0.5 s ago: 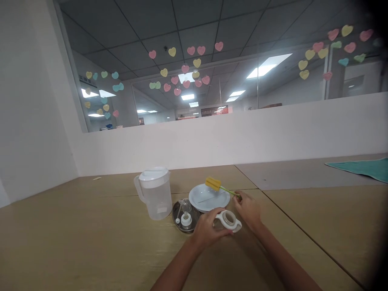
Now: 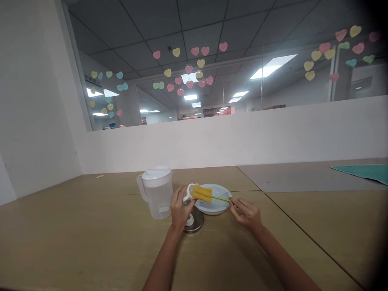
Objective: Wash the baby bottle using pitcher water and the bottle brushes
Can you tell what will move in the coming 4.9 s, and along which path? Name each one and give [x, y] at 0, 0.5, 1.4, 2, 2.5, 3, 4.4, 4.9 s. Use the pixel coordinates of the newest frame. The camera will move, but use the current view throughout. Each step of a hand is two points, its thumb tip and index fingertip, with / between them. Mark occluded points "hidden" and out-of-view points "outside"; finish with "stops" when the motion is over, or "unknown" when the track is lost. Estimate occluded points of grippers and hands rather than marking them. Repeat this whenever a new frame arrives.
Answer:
baby bottle with white handles: [187, 196] [196, 197] [218, 220] [216, 223] stops
yellow sponge brush with green handle: [212, 197] [214, 200] [236, 215] stops
thin wire straw brush: [209, 199] [209, 199] [209, 199] [209, 199] [209, 199] [209, 201] [210, 174] [207, 185]
clear bottle nipple with straw: [182, 205] [182, 205] [182, 205] hidden hidden hidden [202, 198] [202, 198]
left hand: [194, 197]/[188, 186] [201, 202]/[206, 193] [223, 222]/[214, 199] [181, 206]/[182, 207] [182, 207]/[182, 208] [179, 209]/[181, 207] [203, 198]/[206, 195] [204, 200]/[207, 199]
right hand: [232, 203]/[229, 200] [230, 204]/[228, 202] [237, 220]/[244, 226] [225, 189]/[229, 191] unknown

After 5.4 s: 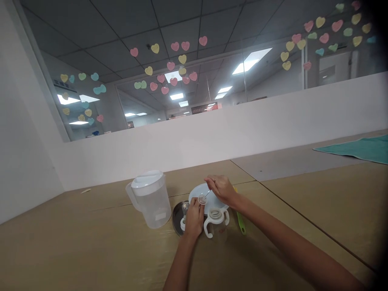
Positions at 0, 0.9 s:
right hand: [206, 179]/[209, 190] [196, 187]/[202, 196]

